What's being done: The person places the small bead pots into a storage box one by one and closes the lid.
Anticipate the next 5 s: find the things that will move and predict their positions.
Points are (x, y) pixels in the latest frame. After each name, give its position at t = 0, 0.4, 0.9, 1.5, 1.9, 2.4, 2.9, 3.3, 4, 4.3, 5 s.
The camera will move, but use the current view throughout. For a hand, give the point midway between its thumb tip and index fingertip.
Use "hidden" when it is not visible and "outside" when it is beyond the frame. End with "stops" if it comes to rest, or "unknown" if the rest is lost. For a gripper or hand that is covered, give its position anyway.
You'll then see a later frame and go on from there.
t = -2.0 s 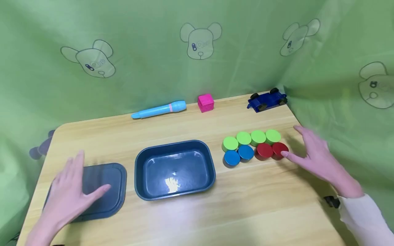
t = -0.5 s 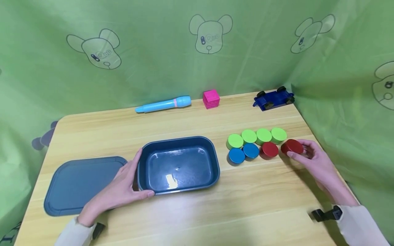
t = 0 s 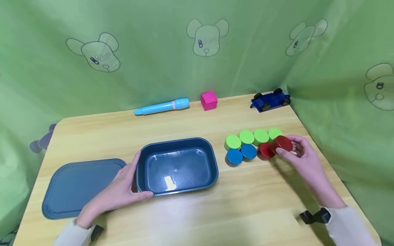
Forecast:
red-lidded bead pot: (282, 145) (258, 146) (226, 146) (191, 148) (172, 154) (165, 161) (156, 159) stops
right hand: (290, 144) (266, 143) (235, 144) (200, 148) (181, 153) (175, 159) (170, 159) (172, 159) (197, 150) (218, 144) (258, 146)

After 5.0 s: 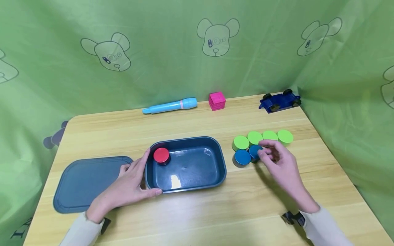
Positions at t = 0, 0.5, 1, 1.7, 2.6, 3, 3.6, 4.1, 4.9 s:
red-lidded bead pot: (275, 153) (275, 153) (275, 153) (277, 153) (268, 148) (252, 145) (230, 140) (208, 142) (183, 152)
right hand: (267, 147) (284, 147) (285, 150) (286, 151) (277, 146) (262, 143) (239, 138) (217, 142) (194, 152)

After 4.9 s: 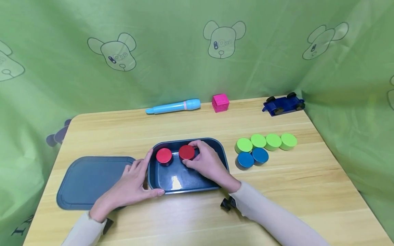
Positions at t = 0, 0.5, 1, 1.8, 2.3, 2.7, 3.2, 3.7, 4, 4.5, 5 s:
right hand: (197, 153) (195, 155) (195, 154) (210, 150) (228, 148) (246, 152) (265, 150) (270, 152) (270, 154) (269, 155) (272, 155)

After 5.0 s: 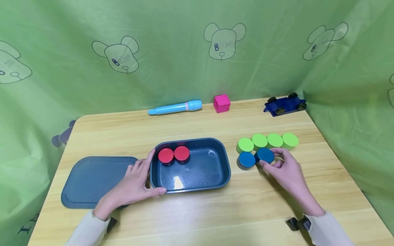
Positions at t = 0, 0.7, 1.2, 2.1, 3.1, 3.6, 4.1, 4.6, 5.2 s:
blue-lidded bead pot: (265, 156) (255, 152) (235, 152) (205, 153) (197, 153) stops
right hand: (274, 155) (266, 151) (245, 150) (213, 151) (207, 152) (208, 152) (215, 154) (236, 153) (256, 157)

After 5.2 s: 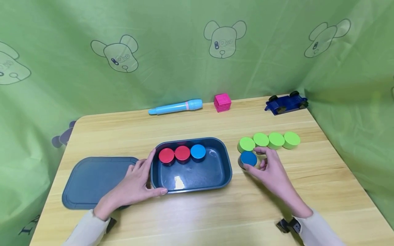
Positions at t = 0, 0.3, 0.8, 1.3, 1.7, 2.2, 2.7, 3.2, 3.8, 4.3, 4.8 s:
blue-lidded bead pot: (248, 160) (248, 160) (245, 161) (234, 154) (220, 156) (214, 158) (214, 155) (212, 152) stops
right hand: (258, 157) (257, 158) (254, 159) (243, 153) (229, 155) (223, 156) (225, 155) (225, 156) (232, 149) (256, 146) (284, 142)

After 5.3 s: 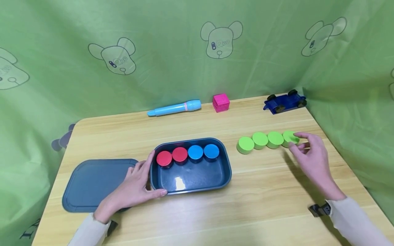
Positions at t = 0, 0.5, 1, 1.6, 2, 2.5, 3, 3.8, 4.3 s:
green bead pot: (291, 139) (291, 139) (291, 138) (295, 136) (297, 136) (281, 138) (256, 140) (220, 150) (192, 162)
right hand: (300, 139) (302, 137) (299, 137) (303, 136) (303, 135) (289, 137) (264, 139) (229, 151) (200, 162)

